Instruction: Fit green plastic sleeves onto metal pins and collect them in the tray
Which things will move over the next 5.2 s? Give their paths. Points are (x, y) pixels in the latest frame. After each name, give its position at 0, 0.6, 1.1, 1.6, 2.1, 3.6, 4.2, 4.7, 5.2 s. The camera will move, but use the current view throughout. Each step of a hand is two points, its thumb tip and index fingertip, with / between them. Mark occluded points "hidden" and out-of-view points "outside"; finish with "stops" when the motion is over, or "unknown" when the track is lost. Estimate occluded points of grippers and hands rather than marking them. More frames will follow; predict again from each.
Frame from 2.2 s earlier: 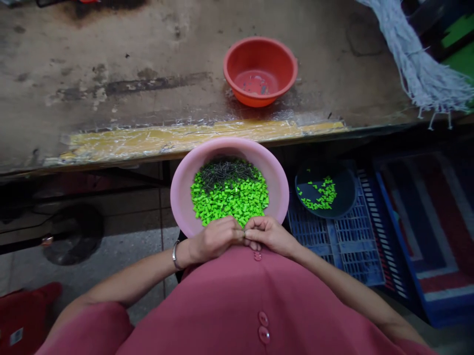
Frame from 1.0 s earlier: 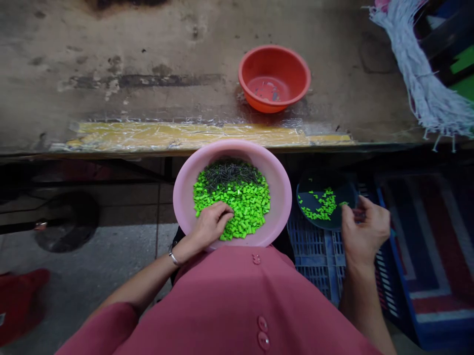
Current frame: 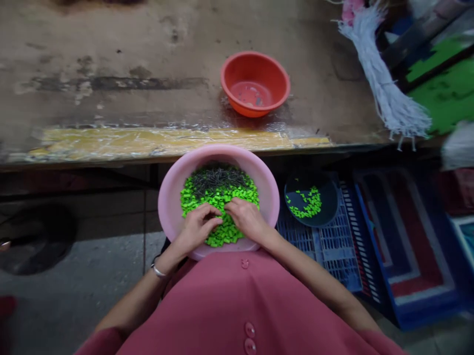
green plastic sleeve: hidden (221, 223) (221, 226) (222, 228) (223, 227) (233, 238) (231, 231) hidden hidden
left hand: (222, 219)/(221, 217) (219, 226)/(222, 220) (219, 226)/(221, 223) (223, 225)/(224, 225) (220, 222)/(222, 226) (229, 236)/(232, 244) (231, 232)/(228, 230) (206, 216)/(206, 215) (220, 222)/(223, 224)
right hand: (228, 210)/(226, 211) (230, 222)/(225, 226) (228, 226)/(222, 228) (228, 226)/(222, 229) (231, 229)/(224, 228) (233, 233)/(241, 234) (231, 237)/(232, 228) (322, 206)/(331, 196) (221, 198)/(220, 200)

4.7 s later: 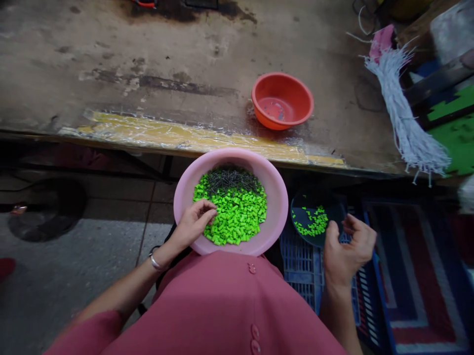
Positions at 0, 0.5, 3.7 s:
left hand: (218, 212)/(217, 212) (228, 222)/(229, 224) (169, 122)/(156, 123)
right hand: (331, 222)/(341, 214) (233, 198)/(230, 201) (275, 188)/(274, 186)

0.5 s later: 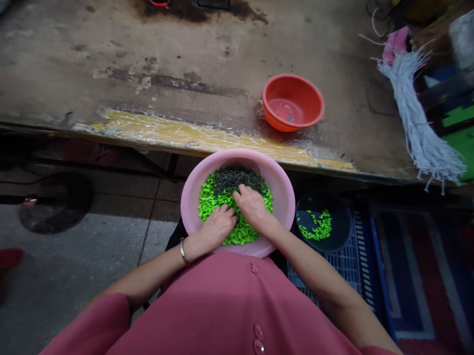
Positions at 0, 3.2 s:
left hand: (233, 222)/(235, 225) (179, 121)/(165, 121)
right hand: (239, 199)/(236, 201) (281, 190)/(279, 188)

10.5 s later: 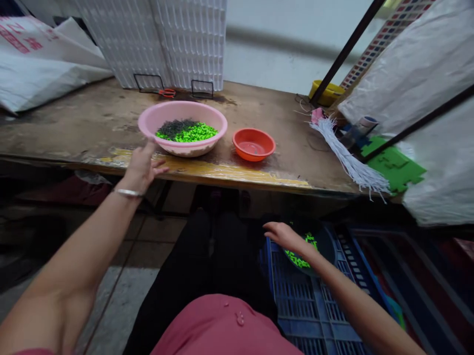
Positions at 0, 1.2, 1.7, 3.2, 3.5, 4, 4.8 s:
pink plastic basin: (183, 128) (215, 245) (213, 233) stops
left hand: (156, 131)/(154, 141) (178, 254)/(182, 245) (200, 241)/(202, 243) (200, 237)/(199, 236) (197, 234)/(199, 234) (195, 232)/(193, 240) (201, 241)/(203, 240)
right hand: (266, 234)/(262, 230) (215, 252)/(214, 255) (213, 252)/(214, 253) (209, 243)/(207, 245) (202, 241)/(201, 245) (200, 243)/(199, 245) (214, 246)/(211, 245)

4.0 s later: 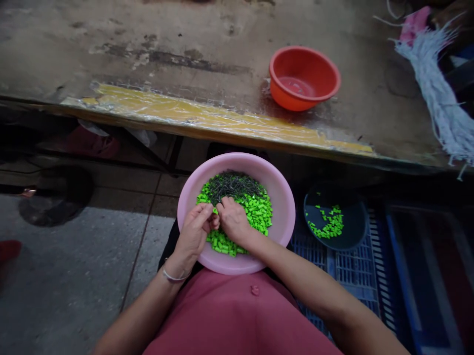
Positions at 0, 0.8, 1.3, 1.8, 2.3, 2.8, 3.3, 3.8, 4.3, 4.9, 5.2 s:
green plastic sleeve: (215, 210) (226, 216) (227, 218) (229, 220) (226, 220) (228, 225) (231, 230) (232, 229) (234, 231) (238, 227) (238, 225)
thin metal pin: hidden (237, 219) (232, 221) (231, 223) (228, 224) (230, 228) hidden hidden hidden hidden hidden
left hand: (215, 205)/(213, 213) (223, 216)/(225, 213) (225, 217)/(227, 216) (226, 219)/(228, 218) (226, 220)/(226, 223) (227, 222)/(228, 224) (231, 228)/(231, 230) (232, 228)/(230, 230) (234, 230)/(232, 233) (239, 228)/(236, 228) (239, 227)/(238, 229)
right hand: (218, 211)/(218, 213) (240, 225)/(236, 223) (235, 223)/(230, 221) (234, 224)/(231, 228) (231, 223)/(227, 229) (231, 230)/(229, 230) (230, 235)/(237, 237) (230, 234)/(237, 237) (231, 234)/(238, 230) (237, 227)/(234, 219) (240, 227)/(231, 213)

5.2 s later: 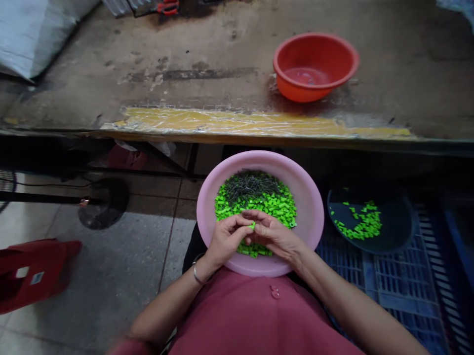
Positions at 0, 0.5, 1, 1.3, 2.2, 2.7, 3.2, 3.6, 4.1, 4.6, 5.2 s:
green plastic sleeve: (253, 226) (253, 235) (247, 218) (249, 222) (256, 227) (374, 217) hidden hidden hidden hidden hidden
thin metal pin: hidden hidden hidden hidden hidden hidden hidden hidden hidden (257, 221) (244, 217)
left hand: (253, 228)/(252, 229) (254, 237)/(251, 238) (248, 221)/(244, 218) (249, 224)/(245, 224) (256, 229)/(254, 228) (245, 224)/(249, 224) (240, 234)/(240, 237) (239, 234)/(239, 239) (250, 237)/(248, 242) (244, 219)/(242, 217) (237, 213)/(237, 219)
right hand: (254, 227)/(245, 214) (257, 233)/(243, 216) (256, 223)/(251, 212) (257, 225)/(253, 225) (259, 231)/(258, 240) (377, 223)/(373, 220) (257, 230)/(254, 234) (247, 236)/(245, 237) (254, 236)/(252, 238) (261, 224)/(254, 224) (248, 220)/(245, 223)

